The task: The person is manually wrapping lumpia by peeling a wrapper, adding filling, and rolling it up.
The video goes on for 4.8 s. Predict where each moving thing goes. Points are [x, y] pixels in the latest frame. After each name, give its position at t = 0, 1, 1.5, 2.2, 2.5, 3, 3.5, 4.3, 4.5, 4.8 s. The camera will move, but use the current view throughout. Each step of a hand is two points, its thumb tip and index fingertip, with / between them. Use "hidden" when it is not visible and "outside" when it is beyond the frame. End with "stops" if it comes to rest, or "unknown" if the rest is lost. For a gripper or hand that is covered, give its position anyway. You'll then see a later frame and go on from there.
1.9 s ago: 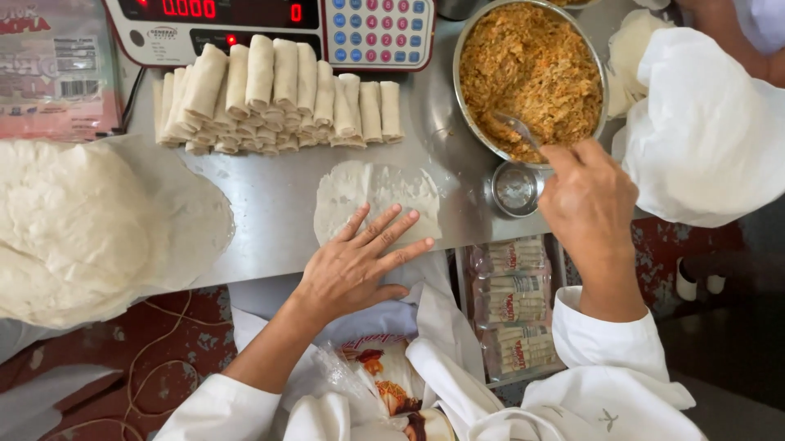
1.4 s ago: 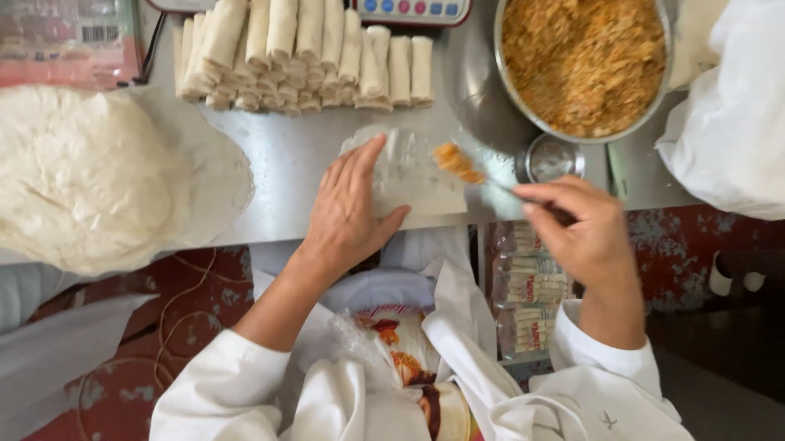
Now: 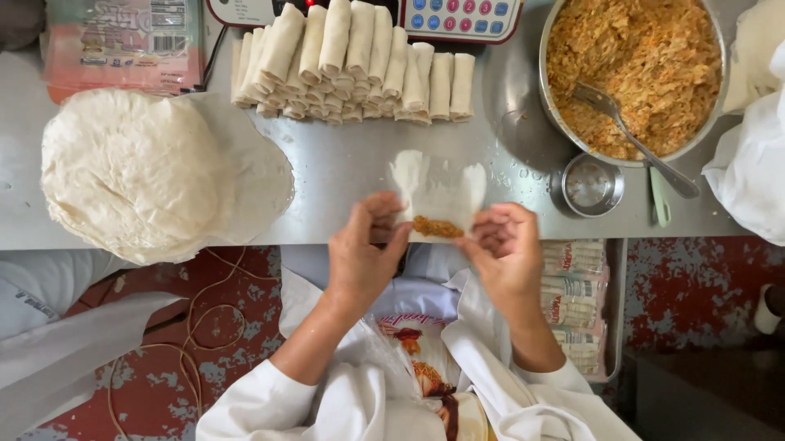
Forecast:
lumpia wrapper (spring roll): [438, 202] [438, 197] [441, 198] [440, 195] [440, 195] [438, 182] [431, 182] [440, 189] [430, 203] [315, 47]
left hand: [409, 228]/[391, 199] [465, 265]/[452, 194] [446, 231]/[458, 204] [440, 230]/[457, 203] [432, 250]/[441, 211] [444, 213]/[443, 196] [414, 190]/[428, 173] [434, 199]/[435, 170] [421, 210]/[420, 191] [318, 77]/[302, 50]
right hand: [461, 239]/[501, 208] [442, 182]/[446, 137] [448, 227]/[458, 214] [447, 222]/[458, 216] [449, 223]/[451, 225] [442, 206]/[449, 196] [446, 187]/[446, 182] [457, 185]/[454, 171] [435, 202]/[441, 179] [405, 196]/[420, 157]

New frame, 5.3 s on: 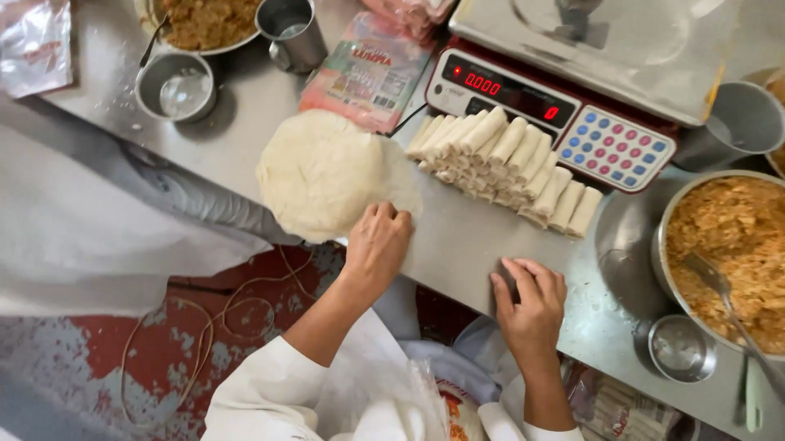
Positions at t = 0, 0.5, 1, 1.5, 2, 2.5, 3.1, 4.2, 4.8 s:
metal fork: [736, 321] [736, 321] [736, 321] [736, 321] [736, 321] [736, 321] [736, 321] [716, 292] [673, 333]
lumpia wrapper (spring roll): [395, 184] [389, 183] [389, 180] [414, 217] [533, 279] [529, 277] [516, 266] [570, 265] [539, 278]
left hand: [396, 225]/[396, 236] [400, 216]/[401, 213] [383, 194]/[381, 196] [427, 234]/[428, 235] [493, 268]/[502, 271] [499, 288]/[498, 284] [493, 365]/[559, 328] outside [504, 286]/[515, 246]
right hand: [497, 276]/[506, 261] [491, 276]/[500, 266] [492, 281]/[497, 270] [494, 286]/[524, 254] [573, 327]/[573, 327] [553, 316]/[564, 310] [555, 296]/[567, 274] [751, 346]/[733, 329] [691, 370]/[683, 348]

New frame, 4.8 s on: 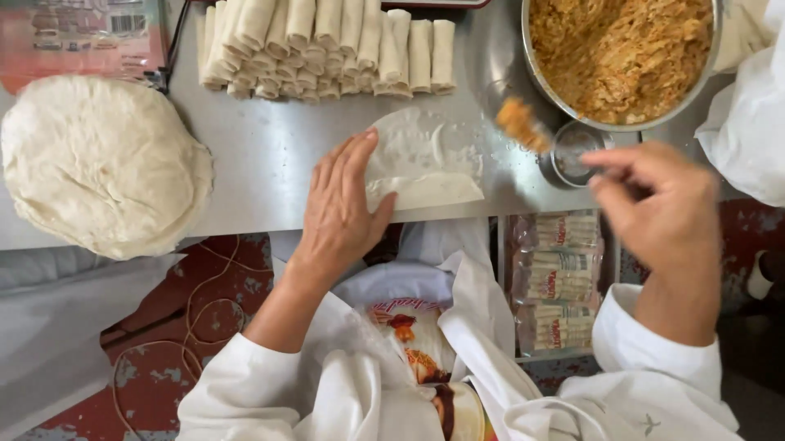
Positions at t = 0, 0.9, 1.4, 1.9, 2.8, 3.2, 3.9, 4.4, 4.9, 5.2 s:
metal fork: [562, 154] [586, 95] [564, 146] [611, 109] stops
lumpia wrapper (spring roll): [421, 162] [421, 166] [416, 165] [412, 167] [408, 171] [404, 180] [398, 188] [399, 182] [399, 178] [398, 175]
left hand: [393, 188]/[375, 142] [409, 199]/[408, 179] [413, 197]/[407, 185] [395, 202]/[389, 183] [381, 206]/[335, 147] [413, 216]/[406, 187] [444, 257]/[408, 179] [408, 211]/[407, 195] [400, 202]/[398, 199] [403, 211]/[404, 197]
right hand: [591, 179]/[578, 161] [618, 121]/[608, 102] [606, 163]/[588, 151] [442, 200]/[441, 191] [470, 185]/[489, 166] [423, 217]/[433, 185] [393, 181]/[388, 127] [409, 228]/[417, 218] [409, 204]/[420, 192] [410, 205]/[409, 197]

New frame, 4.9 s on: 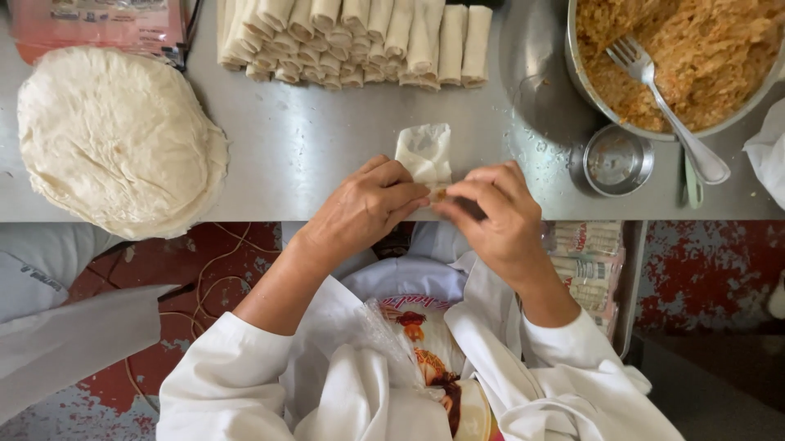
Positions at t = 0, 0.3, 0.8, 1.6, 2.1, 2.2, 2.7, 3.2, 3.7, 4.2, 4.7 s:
lumpia wrapper (spring roll): [426, 169] [425, 166] [432, 180] [439, 155] [435, 143] [434, 133] outside outside stops
batch of round lumpia wrappers: hidden hidden hidden hidden hidden hidden hidden hidden [116, 141] [76, 143] outside
left hand: [425, 194]/[422, 191] [427, 205]/[429, 190] [427, 192]/[421, 196] [418, 178]/[429, 149] [423, 155]/[429, 129] [428, 155]/[431, 121] outside [344, 225]/[337, 179] [203, 143]/[132, 123] [13, 159]/[72, 150] outside
right hand: [434, 198]/[448, 187] [435, 199]/[434, 190] [438, 206]/[448, 194] [435, 165]/[441, 155] [439, 147]/[435, 122] [441, 141]/[439, 112] [439, 164]/[455, 130] [434, 167]/[443, 142] [433, 169]/[438, 155] [427, 169]/[429, 154] [139, 190]/[116, 150]

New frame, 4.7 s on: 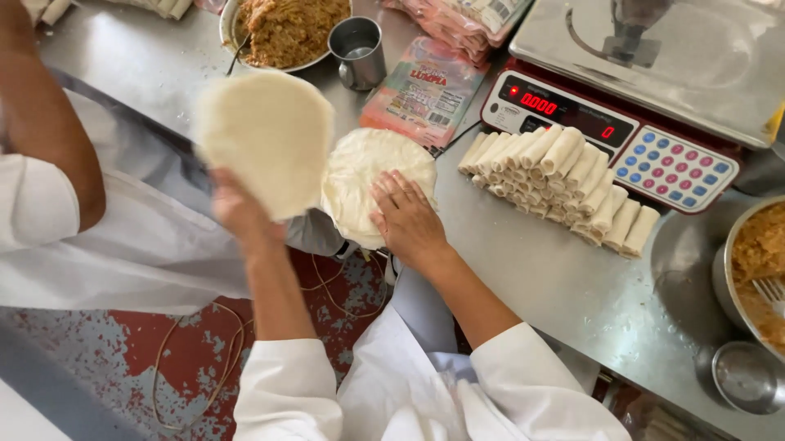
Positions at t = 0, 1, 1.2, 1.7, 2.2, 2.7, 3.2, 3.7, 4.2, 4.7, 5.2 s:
batch of round lumpia wrappers: [266, 143] [514, 289] [535, 298] [527, 297] [552, 261] [538, 262] [595, 287] [592, 314] [590, 299] [564, 300] [572, 297]
single translucent lumpia wrapper: hidden hidden [565, 300] [640, 328] [536, 353] [422, 183] stops
left hand: [253, 157]/[272, 166] [505, 281]/[502, 255] [501, 273]/[506, 281] [492, 264]/[497, 263] [555, 358]/[571, 307] [429, 253]/[449, 267] [562, 268]/[567, 244] [566, 283]/[565, 313] [542, 342]/[540, 319] [519, 295]/[525, 297] [553, 324]/[545, 275]
right hand: [369, 210]/[372, 184] [547, 292]/[538, 280] [584, 310]/[587, 294] [747, 358]/[704, 328] [625, 384]/[602, 355] [540, 327]/[531, 303] [629, 309]/[648, 304] [648, 285]/[623, 318] [595, 314]/[589, 296] [587, 321]/[573, 301] [537, 331]/[568, 307]

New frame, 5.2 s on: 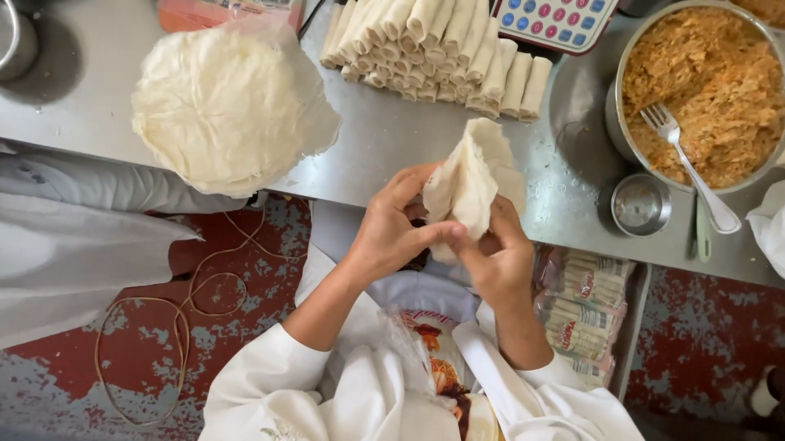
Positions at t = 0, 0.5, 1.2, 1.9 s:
batch of round lumpia wrappers: [475, 186] [499, 205] [514, 188] [514, 188]
thin bunch of lumpia wrappers: hidden [441, 197] [397, 177] [374, 182]
left hand: [461, 222]/[444, 170] [453, 182]/[447, 169] [365, 184]/[369, 174] [334, 171]/[338, 170]
right hand: [449, 233]/[474, 198] [506, 221]/[518, 203] [395, 205]/[406, 172] [416, 168]/[408, 170]

